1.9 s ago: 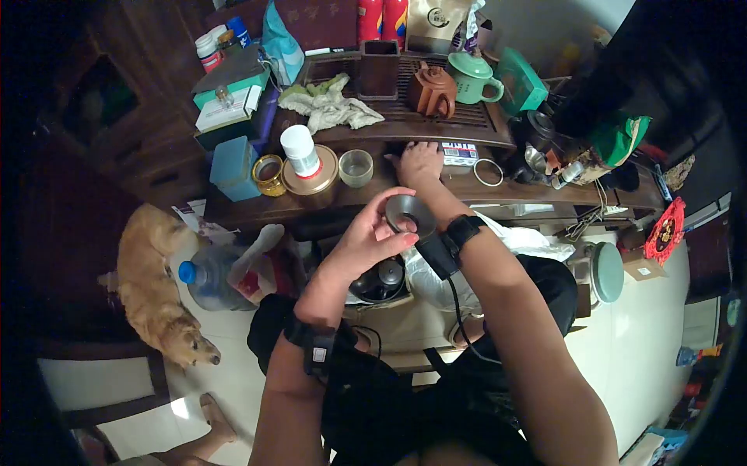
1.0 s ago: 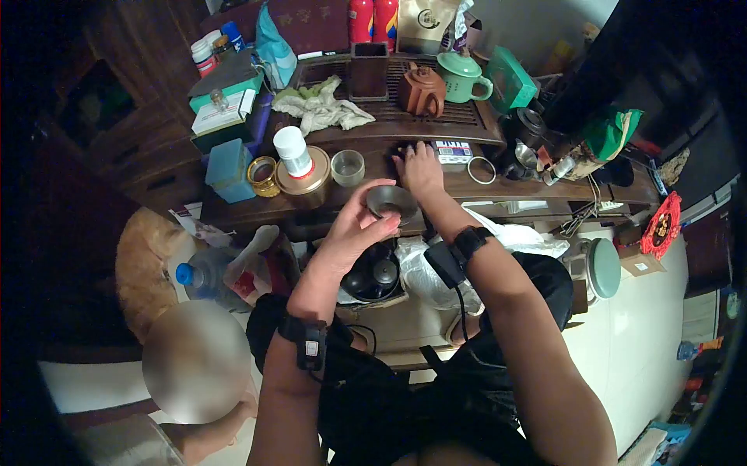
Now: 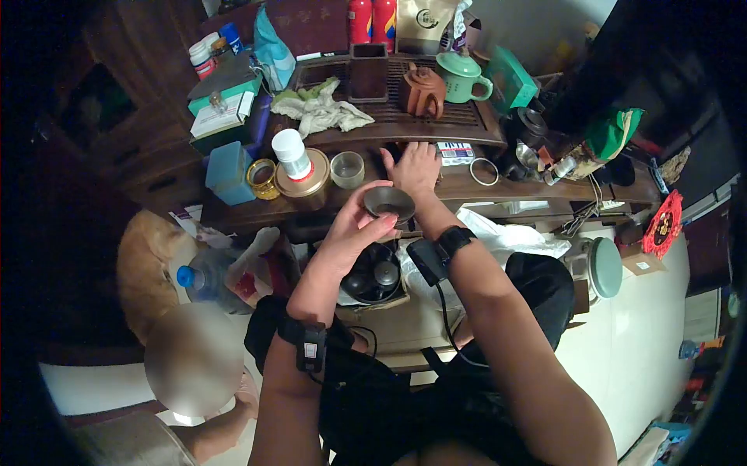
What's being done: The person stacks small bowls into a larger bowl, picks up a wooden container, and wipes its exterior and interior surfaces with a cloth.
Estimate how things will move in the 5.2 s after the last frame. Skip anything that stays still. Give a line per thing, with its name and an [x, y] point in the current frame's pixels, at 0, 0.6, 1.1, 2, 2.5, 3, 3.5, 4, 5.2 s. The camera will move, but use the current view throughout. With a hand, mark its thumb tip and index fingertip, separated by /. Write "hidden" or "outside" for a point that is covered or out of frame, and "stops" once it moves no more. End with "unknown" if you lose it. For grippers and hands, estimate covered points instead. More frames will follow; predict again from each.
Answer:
dark wooden bowl-shaped tea funnel: [388, 204] [391, 206] [382, 190] [368, 192] [353, 188] [341, 179] [332, 178] [329, 176] [438, 290]
off-white cloth: [320, 110] [320, 110] [320, 110] [320, 110] [320, 110] [320, 110] [320, 110] [356, 58] [442, 310]
left hand: [392, 218]/[389, 186] [375, 196]/[391, 197] [365, 186]/[388, 189] [348, 184]/[362, 185] [336, 179]/[351, 177] [323, 174]/[339, 172] [314, 173]/[330, 169] [337, 184]/[327, 157] [439, 320]/[444, 269]
right hand: [385, 150]/[414, 150] [391, 144]/[413, 147] [419, 183]/[429, 167] [415, 218]/[425, 196] [382, 276]/[382, 262] [365, 222]/[363, 218] [343, 115]/[350, 96] [394, 2]/[369, 5] [443, 298]/[442, 292]

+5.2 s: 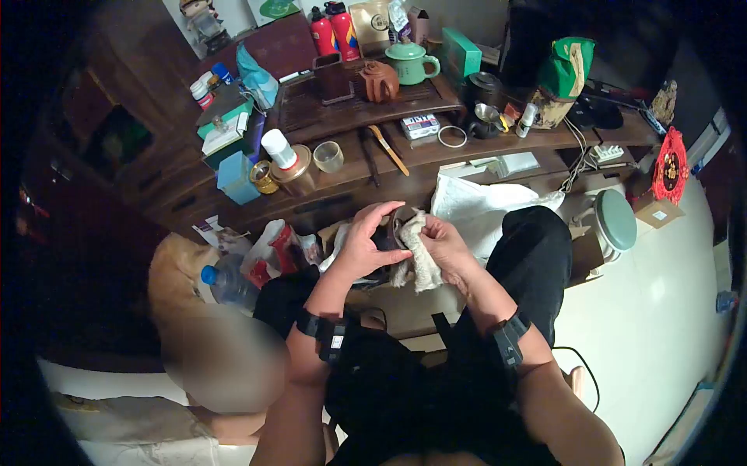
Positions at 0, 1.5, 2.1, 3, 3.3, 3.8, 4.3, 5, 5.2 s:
dark wooden bowl-shaped tea funnel: [399, 226] [403, 218] [395, 213] [382, 209] [392, 213] [404, 205] [400, 211] [406, 219] [405, 217]
off-white cloth: [417, 253] [414, 250] [403, 252] [409, 227] [415, 209] [412, 234] [414, 236] [414, 252] [417, 240]
left hand: [408, 255]/[400, 206] [404, 223]/[403, 204] [388, 213]/[397, 194] [352, 195]/[384, 199] [380, 207]/[388, 211] [396, 217]/[395, 214] [396, 217]/[394, 225] [405, 226]/[397, 234] [397, 222]/[391, 229]
right hand: [406, 233]/[406, 229] [415, 219]/[416, 227] [407, 220]/[408, 225] [418, 223]/[415, 204] [405, 220]/[406, 200] [418, 206]/[426, 216] [415, 203]/[427, 210] [418, 212]/[418, 210] [418, 219]/[412, 213]

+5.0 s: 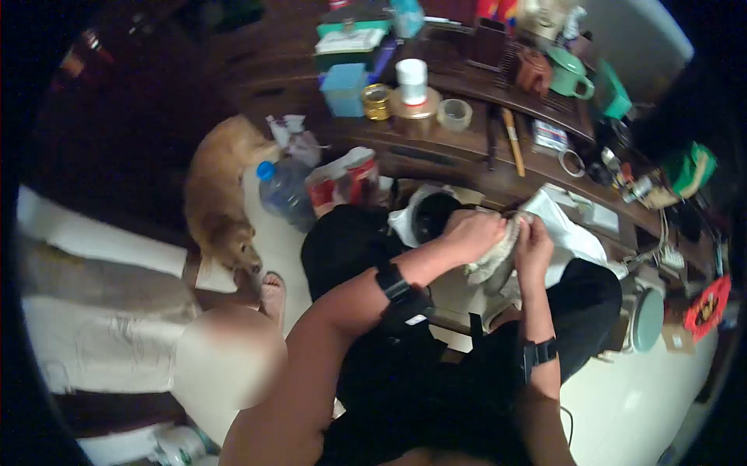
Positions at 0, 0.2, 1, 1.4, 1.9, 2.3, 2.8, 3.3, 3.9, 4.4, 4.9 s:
dark wooden bowl-shaped tea funnel: [509, 219] [508, 217] [514, 218] [506, 206] [514, 210] [516, 209] [513, 221] [510, 220] [476, 138] [483, 132] [483, 132]
off-white cloth: [495, 253] [500, 242] [494, 252] [509, 243] [523, 219] [517, 232] [521, 238] [521, 231] [540, 229] [555, 229] [553, 224]
left hand: [506, 226]/[491, 227] [500, 217]/[488, 220] [511, 221]/[496, 222] [505, 198]/[500, 204] [515, 216]/[506, 212] [504, 210]/[501, 205] [504, 226]/[501, 205] [502, 226]/[506, 204] [472, 139]/[469, 148] [477, 149]/[459, 139] [508, 62]/[460, 32]
right hand: [522, 219]/[521, 216] [515, 224]/[511, 215] [510, 231]/[510, 221] [530, 222]/[519, 230] [518, 216]/[519, 215] [517, 213]/[517, 206] [540, 219]/[521, 208] [523, 238]/[521, 219] [548, 226]/[545, 223] [562, 222]/[556, 218] [560, 218]/[555, 216]

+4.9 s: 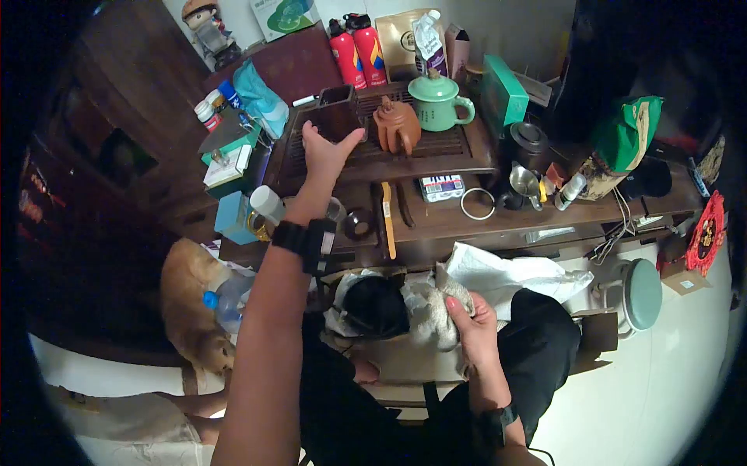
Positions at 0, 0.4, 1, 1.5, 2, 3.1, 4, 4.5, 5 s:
off-white cloth: [444, 308] [452, 295] [452, 351] [414, 427] [403, 437] [418, 422] [426, 431] [400, 444] [401, 445]
carved square wooden container: [338, 114] [334, 112] [338, 275] [337, 426] [329, 440] [355, 424] [349, 443] [334, 447] [330, 444]
left hand: [360, 133]/[306, 121] [354, 112]/[325, 113] [336, 293]/[311, 258] [367, 452]/[309, 425] [358, 464]/[302, 439] [368, 442]/[322, 424] outside/[320, 403] outside/[327, 420] outside/[306, 423]
right hand: [450, 299]/[446, 297] [462, 290]/[456, 283] [474, 375]/[471, 322] [412, 437]/[427, 395] [403, 450]/[433, 411] [423, 431]/[433, 385] [442, 418]/[433, 394] [392, 443]/[398, 412] [389, 446]/[396, 412]

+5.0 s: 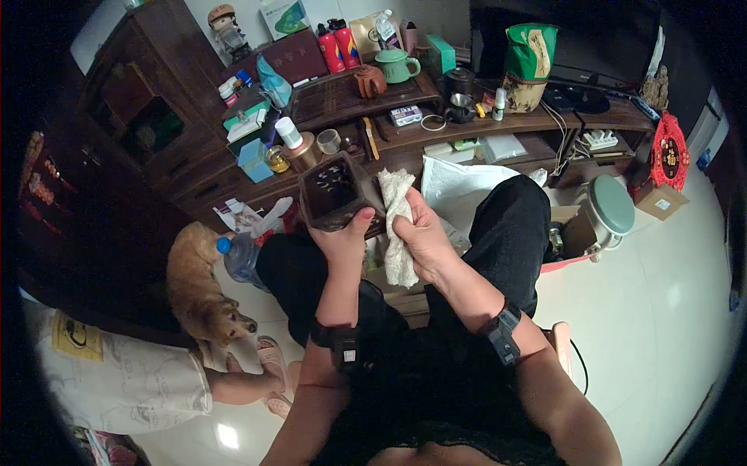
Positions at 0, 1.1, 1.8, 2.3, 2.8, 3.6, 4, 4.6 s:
off-white cloth: [398, 225] [415, 220] [405, 222] [405, 212] [401, 210] [398, 238] [408, 226] [403, 228]
carved square wooden container: [341, 195] [359, 203] [345, 198] [352, 205] [348, 204] [344, 198] [348, 211] [338, 201]
left hand: [373, 207]/[324, 181] [373, 230]/[347, 177] [352, 204]/[327, 179] [359, 230]/[329, 181] [341, 231]/[328, 180] [365, 228]/[322, 170] [328, 236]/[336, 167] [336, 220]/[314, 185]
right hand: [388, 219]/[388, 183] [404, 207]/[392, 183] [394, 219]/[398, 188] [393, 198]/[394, 176] [391, 198]/[385, 177] [386, 238]/[379, 206] [397, 211]/[385, 198] [391, 220]/[393, 191]

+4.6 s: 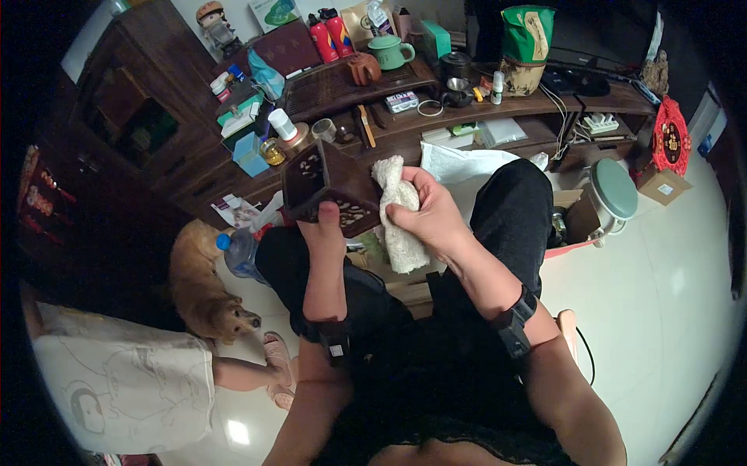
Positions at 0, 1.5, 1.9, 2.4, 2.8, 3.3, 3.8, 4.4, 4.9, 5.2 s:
off-white cloth: [399, 214] [396, 221] [413, 211] [408, 208] [420, 209] [376, 207] [411, 198] [426, 188] [420, 187] [416, 156]
carved square wooden container: [331, 189] [334, 189] [357, 215] [349, 190] [364, 202] [346, 165] [373, 200] [375, 204] [383, 214] [387, 222]
left hand: [328, 208]/[307, 174] [343, 228]/[320, 166] [325, 249]/[354, 162] [301, 194]/[318, 174] [317, 216]/[338, 170] [335, 189]/[351, 167] [386, 196]/[354, 157] [382, 200]/[341, 159] [335, 195]/[367, 177] [349, 225]/[376, 163]
right hand: [386, 207]/[388, 176] [394, 218]/[387, 182] [400, 193]/[390, 173] [399, 208]/[399, 179] [410, 183]/[409, 168] [372, 204]/[393, 131] [393, 176]/[418, 145] [412, 134]/[398, 125] [422, 140]/[392, 130] [445, 117]/[402, 111]

